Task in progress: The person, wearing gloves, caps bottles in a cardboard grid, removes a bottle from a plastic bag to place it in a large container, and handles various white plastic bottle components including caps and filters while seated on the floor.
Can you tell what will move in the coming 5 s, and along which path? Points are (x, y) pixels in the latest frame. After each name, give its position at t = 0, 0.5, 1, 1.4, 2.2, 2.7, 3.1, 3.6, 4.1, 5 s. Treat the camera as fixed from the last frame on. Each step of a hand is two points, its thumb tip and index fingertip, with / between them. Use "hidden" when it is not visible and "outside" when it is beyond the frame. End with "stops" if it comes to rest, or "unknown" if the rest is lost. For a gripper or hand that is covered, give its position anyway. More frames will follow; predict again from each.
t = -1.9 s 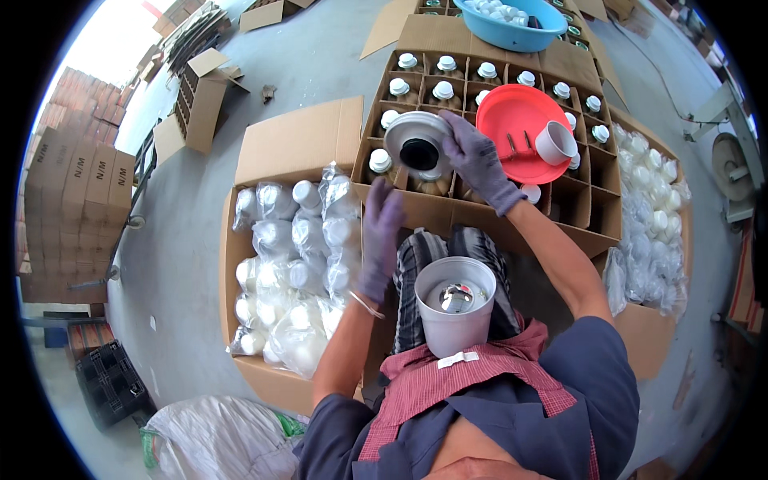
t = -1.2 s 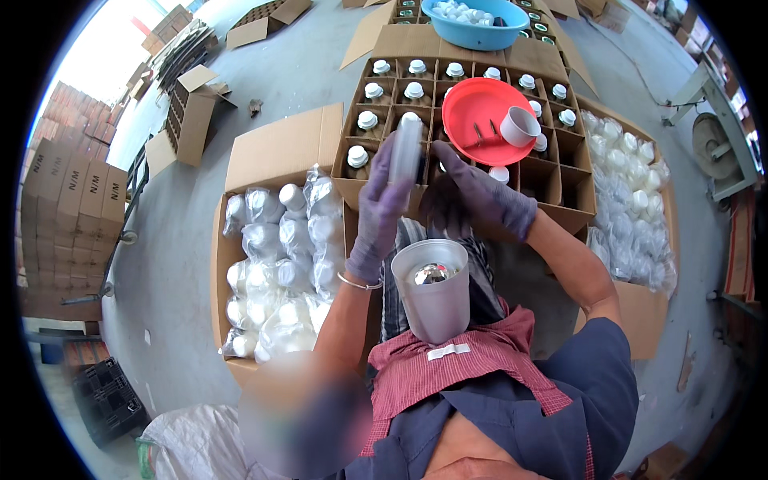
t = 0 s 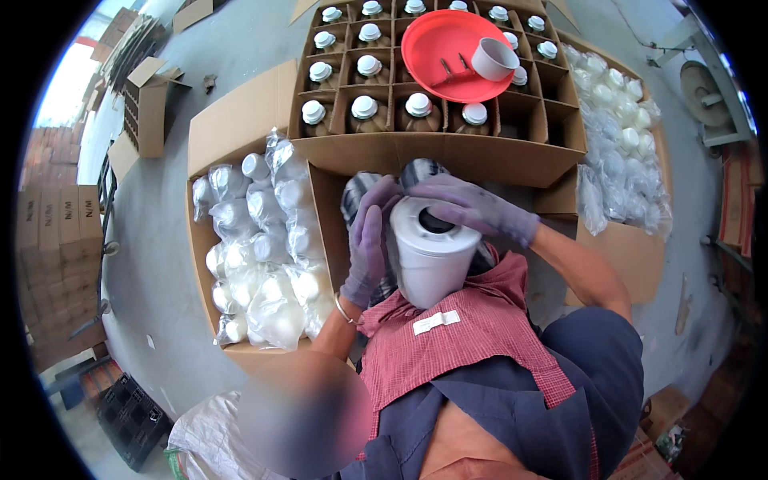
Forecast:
white thermos body with handle: (432, 258) (470, 268) (471, 218) (480, 206) (381, 185) (346, 126) (366, 110) (329, 132) (311, 140) (364, 220)
white thermos base with black center: (436, 222) (524, 254) (523, 226) (538, 201) (414, 150) (303, 85) (315, 84) hidden hidden (394, 195)
white cup lid: (494, 59) (494, 59) (494, 59) (494, 59) (494, 59) (477, 53) (441, 165) (409, 216) (375, 215) hidden
red two-pronged wrench: (457, 73) (457, 73) (457, 73) (457, 73) (457, 73) (457, 73) (457, 73) (457, 73) (457, 73) (441, 210)
left hand: (394, 215)/(401, 189) (440, 249)/(447, 242) (457, 221)/(465, 206) (451, 204)/(460, 191) (324, 189)/(332, 175) (378, 181)/(356, 152) (372, 161)/(382, 134) (375, 184)/(361, 163) (344, 188)/(332, 175) (348, 202)/(353, 192)
right hand: (438, 215)/(423, 196) (520, 225)/(500, 200) (531, 179)/(487, 174) (551, 192)/(524, 152) (458, 105)/(458, 72) (476, 62)/(469, 47) (430, 198)/(467, 168) (423, 174)/(387, 208) (404, 147)/(393, 144) (428, 195)/(421, 192)

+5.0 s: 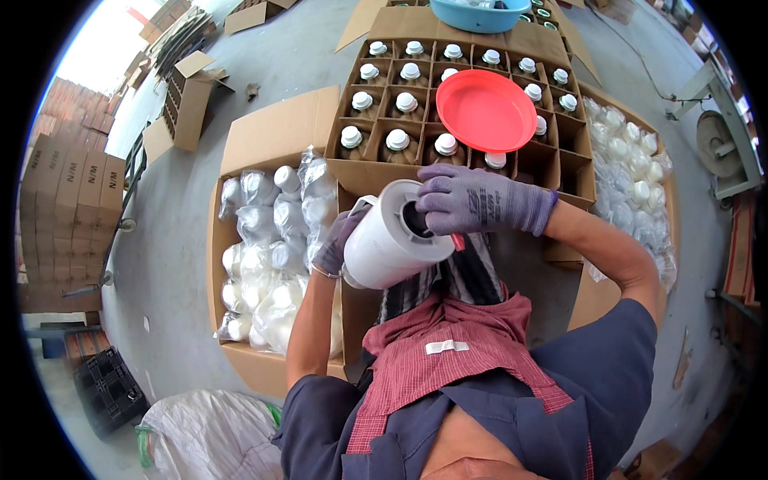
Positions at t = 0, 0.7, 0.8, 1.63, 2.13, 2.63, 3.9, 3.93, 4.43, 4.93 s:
white thermos body with handle: (384, 242) (424, 237) (435, 265) (436, 276) (436, 276) (436, 276) (343, 287) (329, 277) (222, 241) (237, 224)
white thermos base with black center: (415, 221) (465, 252) (455, 308) hidden hidden hidden (405, 264) (387, 254) hidden hidden
white cup lid: hidden (341, 212) (378, 204) (427, 215) (427, 215) (427, 215) (275, 297) (264, 291) (198, 246) (233, 220)
red two-pronged wrench: (456, 238) (493, 160) (496, 130) (522, 88) (479, 78) stops
clear plastic bag: (257, 188) (257, 188) (257, 188) (263, 184) (246, 141) (365, 94) (345, 294) (331, 286) (216, 245) (229, 224)
left hand: (372, 222)/(378, 214) (400, 226)/(406, 214) (424, 251)/(436, 238) (278, 191)/(275, 192) (240, 156)/(258, 139) (354, 152)/(352, 142) (337, 330)/(349, 322) (330, 327)/(343, 318) (231, 250)/(229, 252) (248, 247)/(245, 245)
right hand: (446, 222)/(441, 217) (491, 166)/(497, 159) (493, 131)/(498, 122) (519, 66)/(523, 62) (409, 105)/(397, 80) (399, 79)/(387, 93) (422, 259)/(417, 266) (402, 245)/(395, 252) (273, 155)/(246, 137) (293, 113)/(268, 106)

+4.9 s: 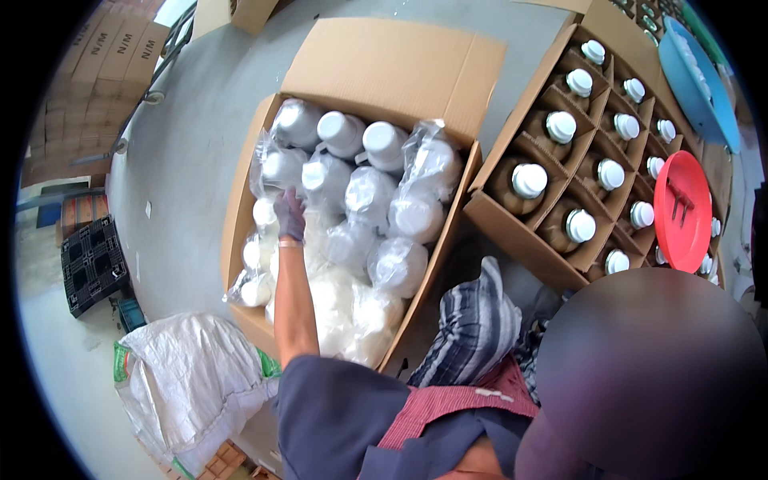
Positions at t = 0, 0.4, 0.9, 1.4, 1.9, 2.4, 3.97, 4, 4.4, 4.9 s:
white thermos body with handle: (389, 151) (389, 151) (419, 141) (540, 298) (542, 382) (519, 409) (533, 425) stops
white cup lid: (380, 139) (380, 139) (471, 192) (697, 232) (705, 254) stops
white thermos base with black center: hidden hidden hidden hidden (607, 406) (561, 435) (597, 391) (607, 381) (616, 331) (649, 290)
left hand: (295, 189)/(290, 184) (370, 154)/(365, 155) (432, 228)/(423, 228) (498, 378)/(505, 360) (537, 403)/(551, 344) (531, 373)/(546, 355) (562, 397)/(575, 349) (567, 380)/(574, 343) (576, 364)/(617, 350) (569, 359)/(585, 338)
right hand: (637, 410)/(641, 383) (670, 369)/(678, 338) (495, 285)/(568, 198) (691, 263)/(724, 251) (563, 418)/(589, 400) (554, 434)/(564, 422) (590, 413)/(638, 363) (591, 413)/(653, 365) (635, 308)/(620, 290) (616, 290)/(632, 274)

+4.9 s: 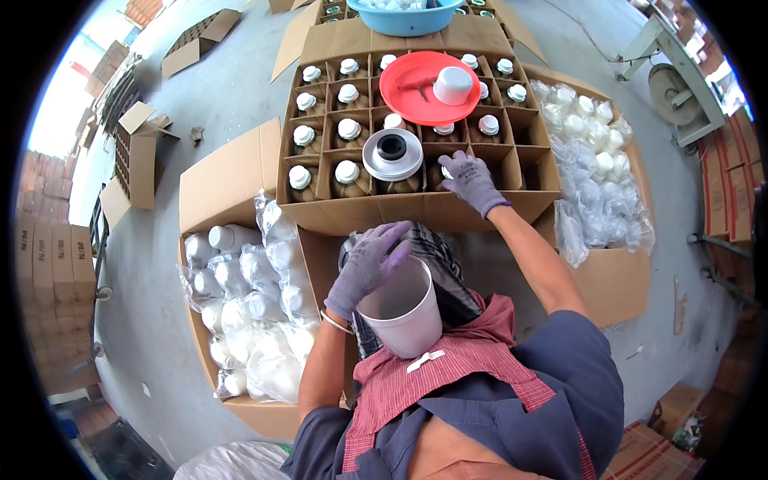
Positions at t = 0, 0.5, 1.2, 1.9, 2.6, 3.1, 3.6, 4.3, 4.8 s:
white thermos body with handle: (401, 308) (416, 310) (391, 330) (374, 309) (366, 277) (422, 296) (418, 311) stops
white thermos base with black center: (392, 154) (392, 154) (392, 154) (392, 154) (392, 154) (399, 152) (396, 171) (427, 225) (407, 273)
silver glass thermos liner: (451, 175) (430, 180) (454, 337) (395, 277) (409, 278) (416, 279) (408, 294) (408, 294) hidden
left hand: (405, 248)/(407, 226) (406, 221)/(367, 168) (330, 323)/(334, 303) (386, 319)/(380, 293) (333, 267)/(329, 251) (425, 253)/(409, 251) (418, 206)/(398, 159) (430, 269)/(450, 230) (407, 304)/(414, 264)
right hand: (446, 183)/(447, 162) (497, 164)/(489, 151) (454, 354)/(447, 313) (393, 331)/(387, 246) (425, 318)/(426, 273) (400, 155)/(381, 143) (400, 163)/(380, 157) (422, 255)/(391, 203) (403, 243)/(392, 237)

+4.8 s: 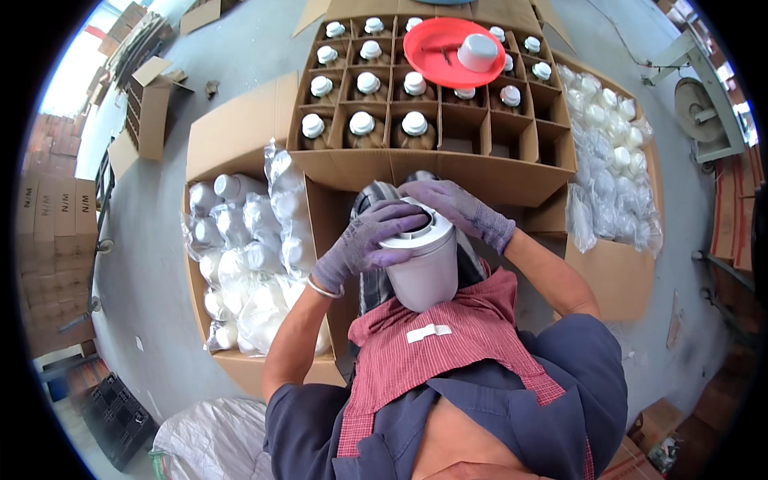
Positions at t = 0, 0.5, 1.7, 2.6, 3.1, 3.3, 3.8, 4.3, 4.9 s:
white thermos body with handle: (421, 264) (444, 268) (457, 256) (475, 234) (470, 224) (457, 229) (434, 213) (388, 185) (331, 162)
white cup lid: (478, 53) (478, 53) (478, 53) (478, 53) (478, 53) (478, 53) (478, 53) (478, 53) (447, 53)
white thermos base with black center: (414, 224) (454, 241) (498, 238) (515, 220) (512, 212) (502, 218) (477, 193) (436, 167) (309, 105)
left hand: (411, 259)/(422, 220) (396, 226)/(398, 204) (416, 246)/(422, 231) (432, 227)/(442, 214) (445, 234)/(448, 217) (425, 220)/(429, 207) (376, 203)/(386, 189) (322, 180)/(331, 171) (348, 198)/(339, 183)
right hand: (413, 197)/(402, 192) (461, 232)/(450, 213) (482, 218)/(467, 201) (511, 183)/(473, 185) (507, 184)/(471, 176) (486, 234)/(478, 188) (481, 173)/(454, 145) (418, 146)/(399, 119) (450, 80)/(447, 34)

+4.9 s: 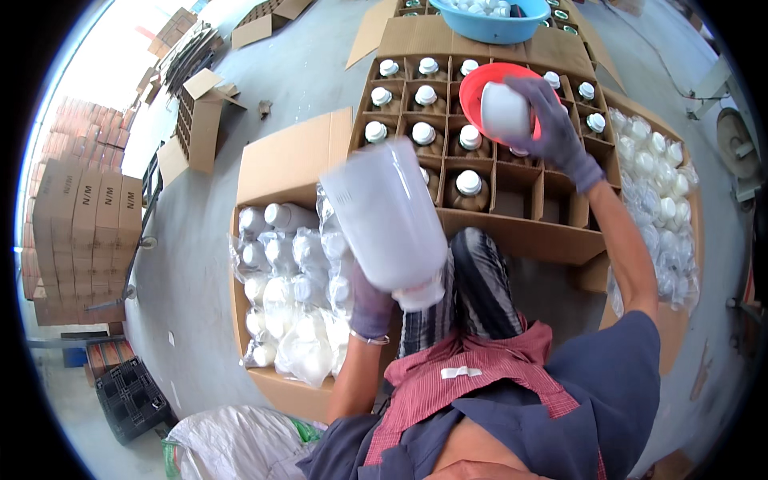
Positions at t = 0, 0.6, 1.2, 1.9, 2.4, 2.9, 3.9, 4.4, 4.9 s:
red two-pronged wrench: (506, 102) (506, 102) (506, 102) (499, 97) (492, 162) (428, 277) (538, 111) (494, 109) (494, 109)
white thermos body with handle: (385, 222) (384, 195) (370, 195) (384, 261) (406, 287) (401, 290) (467, 333) (459, 309) (459, 309)
white cup lid: (506, 112) (470, 262) (452, 263) (401, 307) (376, 328) (405, 310) (473, 267) (485, 263) (485, 263)
white thermos base with black center: (364, 157) (328, 157) (311, 149) (388, 217) (429, 258) (436, 284) (451, 375) hidden hidden
clear plastic bag: (251, 222) (251, 222) (251, 222) (251, 222) (251, 222) (251, 222) (251, 222) (249, 223) (275, 191)
left hand: (399, 257)/(391, 240) (431, 252)/(424, 235) (419, 244)/(411, 226) (349, 257)/(360, 248) (375, 268)/(382, 261) (392, 264)/(407, 261) (470, 326)/(483, 321) (266, 210)/(262, 209) (304, 192)/(313, 181)
right hand: (508, 141)/(507, 92) (488, 232)/(443, 264) (483, 266)/(447, 245) (499, 109)/(494, 96) (478, 178)/(485, 171) (467, 269)/(457, 277) (545, 119)/(554, 114) (543, 142)/(535, 123) (398, 177)/(381, 151)

